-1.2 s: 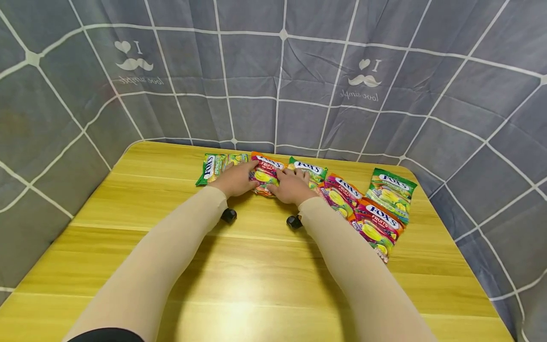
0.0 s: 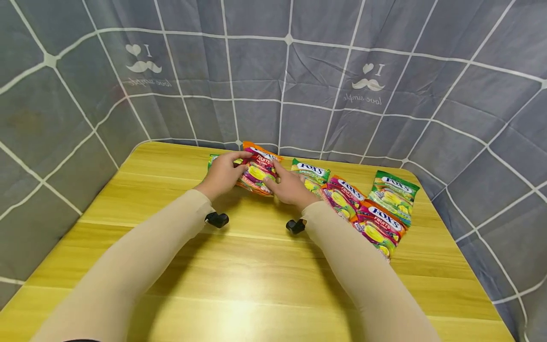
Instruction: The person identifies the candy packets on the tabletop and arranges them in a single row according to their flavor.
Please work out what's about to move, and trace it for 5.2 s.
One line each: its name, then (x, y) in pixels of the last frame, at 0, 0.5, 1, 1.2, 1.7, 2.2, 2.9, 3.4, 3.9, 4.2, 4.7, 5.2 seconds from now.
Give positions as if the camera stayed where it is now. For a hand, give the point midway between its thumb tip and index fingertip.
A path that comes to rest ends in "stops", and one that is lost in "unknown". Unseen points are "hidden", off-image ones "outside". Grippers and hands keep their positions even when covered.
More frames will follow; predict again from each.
red and orange Fox's Fruits candy packet: (259, 169) (218, 178) (185, 192) (179, 198) (171, 202) stops
left hand: (247, 159) (202, 168) (172, 181) (167, 187) (158, 197) (153, 202) (154, 203) (154, 201) (153, 198) (179, 177) (252, 166) (304, 178)
right hand: (265, 167) (229, 177) (197, 192) (190, 196) (184, 199) (179, 202) (180, 203) (180, 202) (181, 200) (203, 194) (287, 178) (336, 189)

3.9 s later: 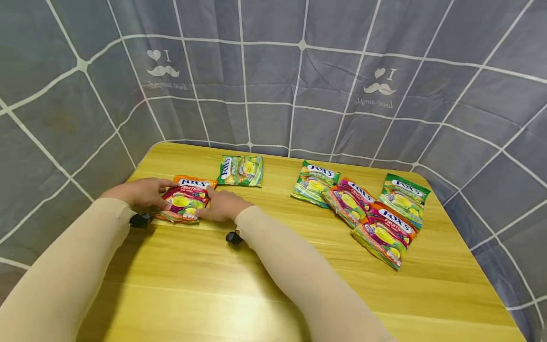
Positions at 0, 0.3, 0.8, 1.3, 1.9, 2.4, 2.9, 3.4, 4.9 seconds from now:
red and orange Fox's Fruits candy packet: (350, 201) (350, 201) (350, 201) (350, 201) (361, 200) (361, 201) (361, 202) (361, 202) (333, 185)
left hand: (170, 196) (195, 177) (265, 167) (315, 179) (343, 191) (340, 196) (340, 198) (341, 199) (315, 182)
right hand: (197, 199) (217, 193) (298, 179) (346, 190) (358, 202) (358, 205) (357, 208) (358, 208) (335, 186)

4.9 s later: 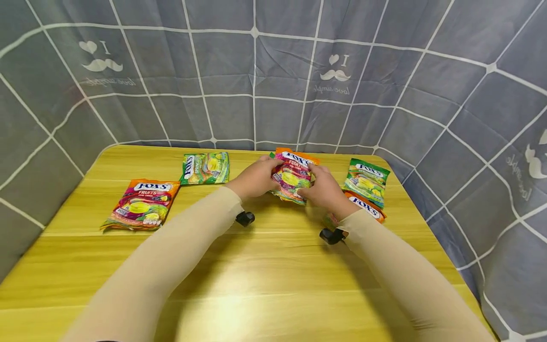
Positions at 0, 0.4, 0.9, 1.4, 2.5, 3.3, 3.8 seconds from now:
red and orange Fox's Fruits candy packet: (292, 176) (265, 176) (228, 182) (204, 192) (191, 204) stops
left hand: (280, 174) (251, 176) (215, 183) (191, 192) (179, 206) stops
right hand: (300, 176) (272, 176) (237, 181) (214, 189) (204, 204) stops

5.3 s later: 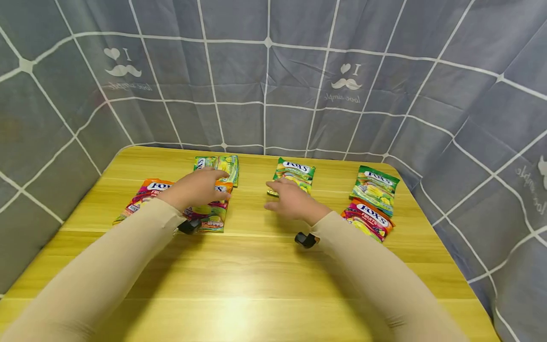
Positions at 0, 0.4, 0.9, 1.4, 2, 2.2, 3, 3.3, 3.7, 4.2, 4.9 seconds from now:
red and orange Fox's Fruits candy packet: (367, 220) (367, 220) (367, 220) (372, 236) (370, 237) (371, 236) (371, 236) (370, 236) (362, 230) (333, 215) (288, 204)
left hand: (227, 185) (284, 197) (336, 218) (360, 229) (359, 232) (359, 232) (358, 232) (357, 231) (349, 225) (319, 211) (274, 204)
right hand: (262, 194) (316, 205) (370, 224) (375, 237) (375, 238) (375, 238) (375, 238) (375, 238) (368, 230) (338, 213) (293, 201)

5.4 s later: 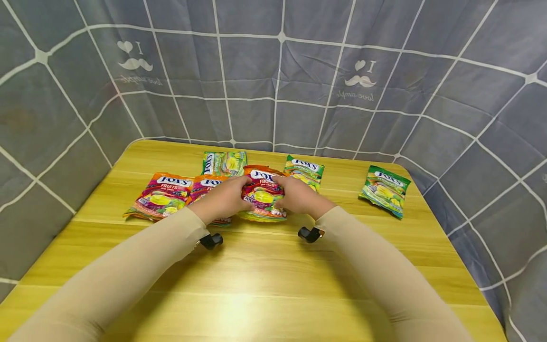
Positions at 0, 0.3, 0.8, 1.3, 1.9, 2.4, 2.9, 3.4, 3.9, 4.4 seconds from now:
red and orange Fox's Fruits candy packet: (263, 194) (257, 197) (257, 201) stops
left hand: (251, 193) (245, 195) (242, 201) (242, 205) stops
right hand: (269, 191) (262, 193) (264, 197) (263, 202) stops

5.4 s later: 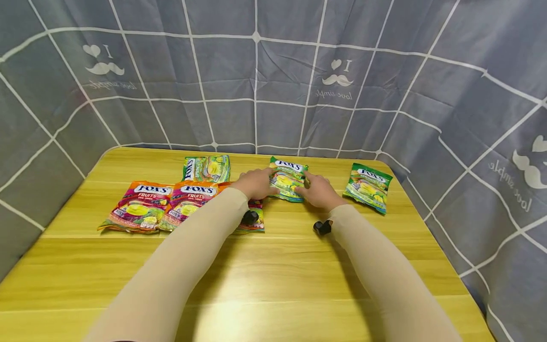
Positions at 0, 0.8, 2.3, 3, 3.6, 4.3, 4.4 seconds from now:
green Fox's candy packet: (287, 180) (287, 179) (295, 172) (291, 187) (286, 200) (283, 206) (283, 206)
left hand: (275, 180) (275, 183) (282, 173) (278, 186) (272, 199) (269, 206) (269, 207)
right hand: (297, 179) (294, 183) (302, 173) (301, 188) (296, 199) (294, 207) (293, 208)

